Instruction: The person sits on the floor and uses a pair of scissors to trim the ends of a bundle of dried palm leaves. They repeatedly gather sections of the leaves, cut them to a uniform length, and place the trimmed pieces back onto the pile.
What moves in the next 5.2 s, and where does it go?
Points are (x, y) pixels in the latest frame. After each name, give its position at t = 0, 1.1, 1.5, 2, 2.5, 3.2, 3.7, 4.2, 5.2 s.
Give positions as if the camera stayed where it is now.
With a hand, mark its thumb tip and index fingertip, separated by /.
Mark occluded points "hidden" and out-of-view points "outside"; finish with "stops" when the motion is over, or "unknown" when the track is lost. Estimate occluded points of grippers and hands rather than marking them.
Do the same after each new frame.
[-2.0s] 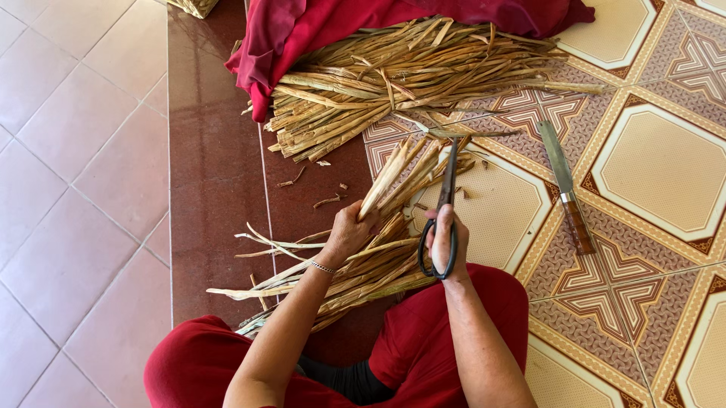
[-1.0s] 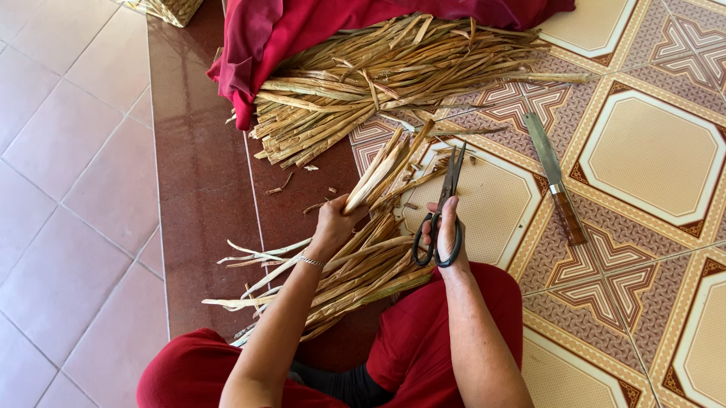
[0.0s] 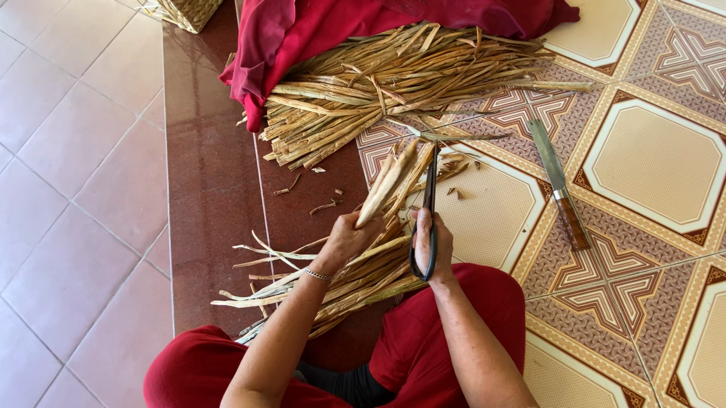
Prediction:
black-handled scissors: (429, 206) (478, 209) (479, 204) (446, 203) (443, 204) (429, 208) (437, 206) (484, 205) (494, 203)
handful of dried leaves: (355, 230) (356, 221) (372, 210) (348, 210) (345, 223) (357, 226) (359, 227) (346, 252) (349, 239)
left hand: (381, 223)/(382, 221) (378, 201)/(370, 201) (397, 202)/(387, 200) (376, 199)/(377, 194) (371, 217)/(374, 214) (385, 218)/(389, 213) (385, 219)/(387, 215) (377, 244)/(363, 228) (368, 230)/(367, 216)
right hand: (423, 212)/(412, 217) (496, 204)/(462, 205) (492, 201)/(460, 205) (453, 207)/(430, 205) (448, 208)/(428, 205) (429, 215)/(416, 213) (439, 211)/(419, 211) (509, 198)/(471, 199) (516, 198)/(486, 198)

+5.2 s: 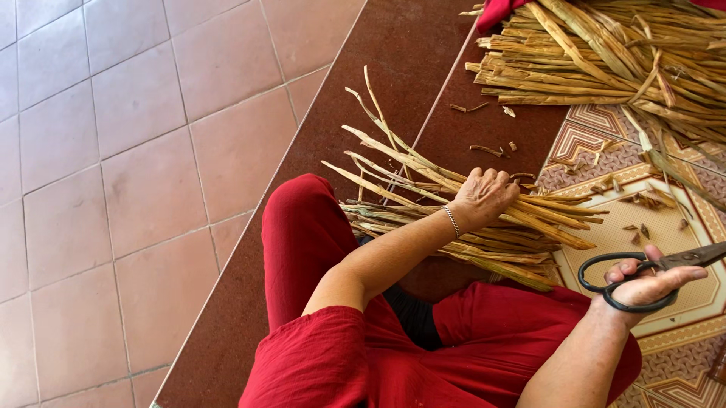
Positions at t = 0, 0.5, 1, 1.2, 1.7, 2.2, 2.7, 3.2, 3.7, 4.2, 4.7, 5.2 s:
black-handled scissors: (660, 265) (658, 262) (512, 230) (486, 226) (507, 226) (513, 233) (502, 230) (516, 237) (489, 231) (493, 228) (499, 228) (492, 231)
handful of dried leaves: (476, 195) (494, 85) (258, 43) (298, 68) (318, 76) (320, 76) (325, 82) stops
left hand: (502, 200)/(511, 187) (499, 95)/(514, 67) outside (243, 23)/(256, 17) (260, 28)/(274, 24) (259, 28)/(274, 24) (263, 26)/(278, 21) (261, 30)/(277, 30) (260, 33)/(276, 32) (265, 32)/(280, 32) stops
right hand: (701, 279)/(650, 253) (695, 271)/(647, 247) (517, 241)/(497, 223) (497, 242)/(473, 219) (504, 244)/(495, 214) (513, 249)/(494, 227) (505, 250)/(485, 222) (520, 251)/(494, 230) (500, 240)/(470, 227) (497, 235)/(471, 230) (505, 239)/(477, 222) (505, 242)/(470, 225)

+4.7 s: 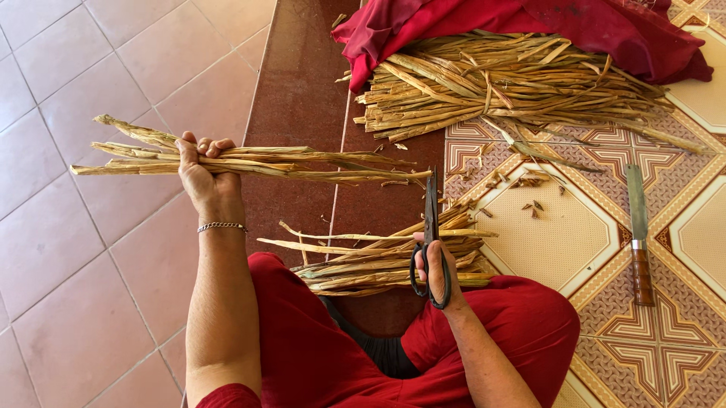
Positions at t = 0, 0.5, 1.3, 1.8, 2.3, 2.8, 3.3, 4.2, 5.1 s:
black-handled scissors: (431, 236) (427, 240) (429, 248) (421, 242) (426, 238) (431, 234) (438, 234) (429, 232) (582, 231)
handful of dried leaves: (242, 161) (242, 161) (243, 163) (246, 164) (236, 168) (232, 177) (225, 179) (227, 179) (390, 238)
left hand: (174, 141)/(187, 138) (174, 143)/(187, 139) (174, 146)/(188, 142) (177, 142)/(190, 140) (163, 137)/(178, 132) (171, 132)/(188, 129) (170, 132)/(188, 129) (188, 137)/(209, 145) (435, 251)/(411, 219)
right hand: (438, 243)/(414, 237) (439, 246)/(410, 241) (446, 246)/(411, 250) (436, 236)/(402, 245) (437, 243)/(412, 242) (438, 237)/(416, 236) (442, 236)/(423, 243) (435, 233)/(416, 240) (614, 234)/(567, 221)

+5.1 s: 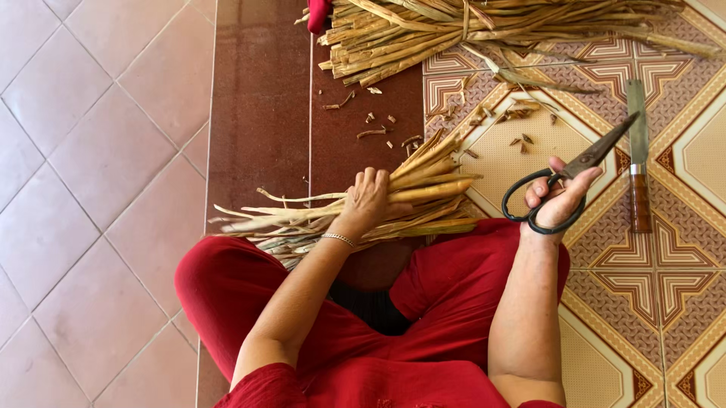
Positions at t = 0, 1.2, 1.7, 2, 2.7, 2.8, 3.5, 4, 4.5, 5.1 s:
black-handled scissors: (567, 173) (576, 174) (630, 193) (626, 182) (614, 179) (612, 177) (608, 171) (601, 172) (596, 169) (596, 166)
loose pile of dried leaves: (363, 224) (339, 189) (457, 130) (416, 132) (205, 154) (207, 146) (232, 151) (256, 185) (295, 142) (251, 121)
left hand: (411, 209)/(385, 177) (346, 190)/(352, 173) (479, 123)/(513, 82) (441, 135)/(462, 110) (250, 135)/(250, 125) (248, 126)/(255, 104) (271, 139)/(267, 132) (289, 179)/(301, 163) (321, 131)/(338, 106) (286, 123)/(286, 76)
right hand: (601, 174)/(552, 164) (606, 178)/(561, 166) (645, 197)/(607, 174) (635, 187)/(601, 169) (622, 178)/(594, 166) (619, 176)/(592, 164) (611, 169)/(586, 162) (609, 167)/(584, 160) (601, 163)/(578, 160) (598, 164)/(573, 158)

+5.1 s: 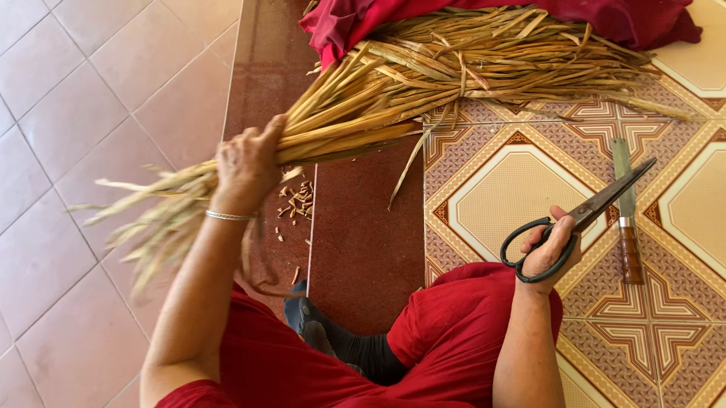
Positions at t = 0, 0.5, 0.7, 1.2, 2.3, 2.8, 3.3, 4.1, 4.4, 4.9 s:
black-handled scissors: (573, 220) (576, 197) (541, 192) (559, 193) (573, 201) (594, 208) (573, 213) (465, 199) (447, 203) (446, 194)
loose pile of dried leaves: (247, 159) (375, 228) (389, 227) stops
large bundle of dried leaves: (463, 68) (463, 68) (463, 68) (462, 59) (453, 98) outside (323, 124) (363, 137) (372, 135) (372, 135)
left hand: (279, 164)/(282, 121) (417, 264)/(418, 198) (426, 221)/(416, 186) (448, 103)/(457, 52) (443, 121)/(460, 82) outside (300, 121)/(312, 122) (367, 151)/(362, 153) (377, 148)/(369, 144) (378, 205)/(387, 195)
right hand: (574, 219)/(553, 210) (576, 199)/(552, 186) (546, 189)/(523, 183) (565, 190)/(540, 184) (580, 196)/(555, 187) (598, 202)/(575, 193) (569, 202)/(552, 199) (450, 204)/(455, 195) (433, 210)/(442, 204) (432, 199)/(440, 210)

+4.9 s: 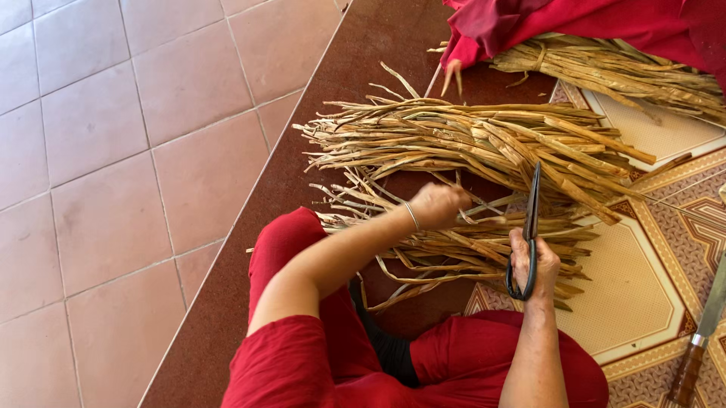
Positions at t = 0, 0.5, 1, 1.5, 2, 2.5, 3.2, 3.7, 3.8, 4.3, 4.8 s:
black-handled scissors: (530, 236) (528, 239) (523, 242) (539, 253) (528, 267) (517, 251) (444, 187) (442, 176) (448, 176) (482, 195) (464, 230)
few dried leaf strands: hidden (452, 110) (453, 106) (477, 154) (476, 171) (460, 171) (373, 142) (375, 145) (378, 146) (363, 144) (436, 230)
left hand: (448, 215)/(460, 209) (404, 110)/(402, 106) (407, 108)/(402, 106) (454, 169)/(483, 159) (476, 178)/(475, 174) (461, 183)/(459, 179) (371, 147)/(373, 149) (370, 147)/(372, 148) (371, 149)/(373, 149) (343, 127)/(350, 132) (437, 280)/(437, 274)
right hand: (514, 235)/(514, 248) (512, 238)/(515, 230) (506, 240)/(512, 232) (521, 253)/(524, 242) (514, 271)/(515, 251) (513, 259)/(502, 236) (432, 199)/(432, 186) (435, 192)/(435, 169) (442, 189)/(437, 168) (485, 200)/(462, 196) (458, 235)/(440, 238)

